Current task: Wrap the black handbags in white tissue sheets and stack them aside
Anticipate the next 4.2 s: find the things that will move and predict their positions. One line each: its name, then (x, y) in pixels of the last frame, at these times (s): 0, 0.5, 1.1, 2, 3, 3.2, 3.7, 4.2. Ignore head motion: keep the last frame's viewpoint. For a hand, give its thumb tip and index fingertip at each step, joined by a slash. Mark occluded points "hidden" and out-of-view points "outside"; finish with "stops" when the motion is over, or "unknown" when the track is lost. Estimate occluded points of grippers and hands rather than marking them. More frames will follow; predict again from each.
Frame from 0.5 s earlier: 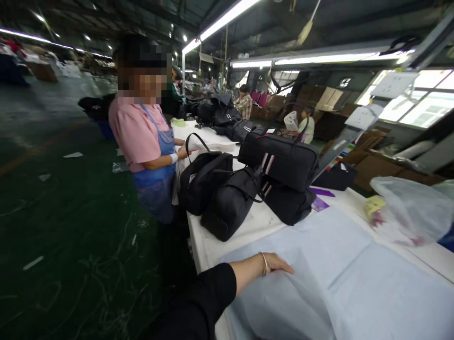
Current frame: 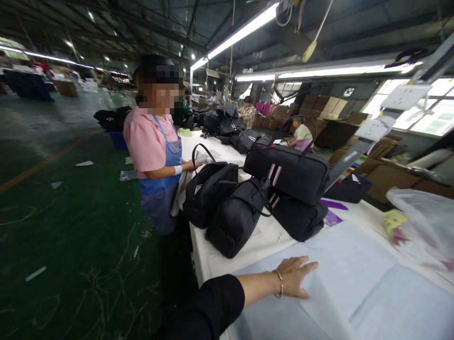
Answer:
black handbag wrapped in white tissue: (326, 321) outside outside outside hidden hidden hidden hidden
left hand: (312, 299)/(316, 264) (307, 278)/(307, 285) (322, 277)/(311, 282) (284, 281)/(288, 271) outside outside outside outside

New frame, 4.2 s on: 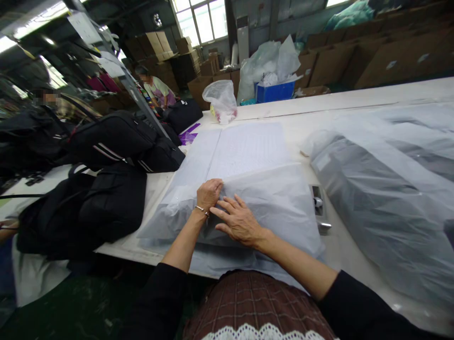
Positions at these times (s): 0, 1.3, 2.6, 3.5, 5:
black handbag wrapped in white tissue: (241, 210) (240, 218) (235, 219) (227, 217) (206, 215)
left hand: (222, 184)/(224, 183) (218, 199)/(222, 198) (244, 202)/(247, 200) (244, 201)/(247, 200) (242, 205)/(245, 203)
right hand: (216, 230)/(212, 210) (264, 184)/(258, 186) (325, 213)/(324, 219) (344, 241)/(346, 247) (246, 202)/(261, 207)

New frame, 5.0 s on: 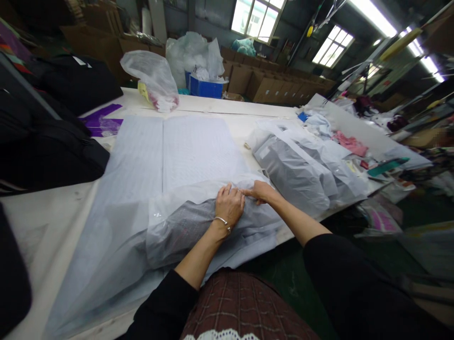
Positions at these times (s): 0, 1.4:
left hand: (243, 196)/(243, 194) (154, 227)/(146, 211)
right hand: (238, 193)/(251, 194) (244, 201)/(239, 186)

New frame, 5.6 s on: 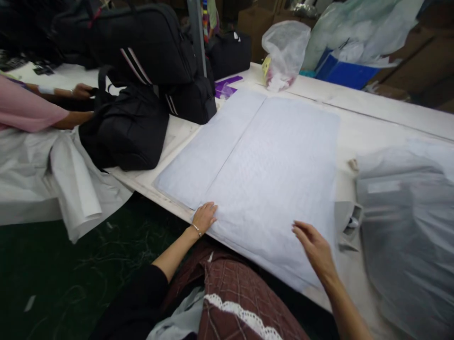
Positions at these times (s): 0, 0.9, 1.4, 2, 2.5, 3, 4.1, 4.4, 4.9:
left hand: (214, 219)/(218, 208) (218, 211)/(214, 213) (213, 217)/(210, 208) (208, 214)/(209, 207) (197, 194)/(200, 192) (197, 191)/(199, 193) (195, 192)/(198, 192) (193, 189)/(194, 191) (208, 198)/(209, 200)

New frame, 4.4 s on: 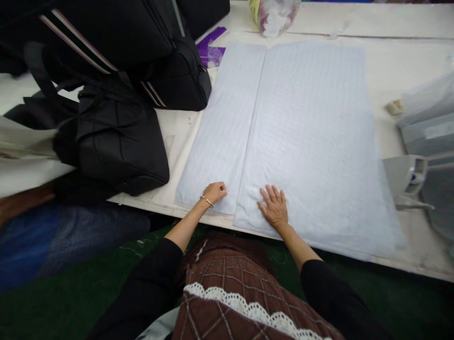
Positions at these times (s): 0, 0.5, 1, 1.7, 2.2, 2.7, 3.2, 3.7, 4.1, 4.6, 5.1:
white tissue sheet: (224, 125) (230, 125) (232, 125) (232, 127) (233, 128) (228, 139) (233, 136) (235, 130) (239, 129) (236, 130) (242, 125)
left hand: (223, 193)/(225, 194) (245, 198)/(246, 199) (252, 196)/(253, 197) (255, 202)/(257, 198) (261, 216)/(256, 202) (248, 209)/(250, 201) (243, 208)/(249, 200) (250, 214)/(254, 205) (251, 219)/(254, 208) (252, 219)/(254, 207) (250, 222)/(253, 213)
right hand: (259, 202)/(261, 190) (259, 202)/(261, 190) (259, 202)/(261, 189) (261, 201)/(261, 190) (262, 181)/(263, 178) (254, 143)/(256, 148) (262, 136)/(263, 138) (267, 133)/(267, 134) (269, 132)/(271, 128) (255, 204)/(250, 187) (256, 202)/(251, 187)

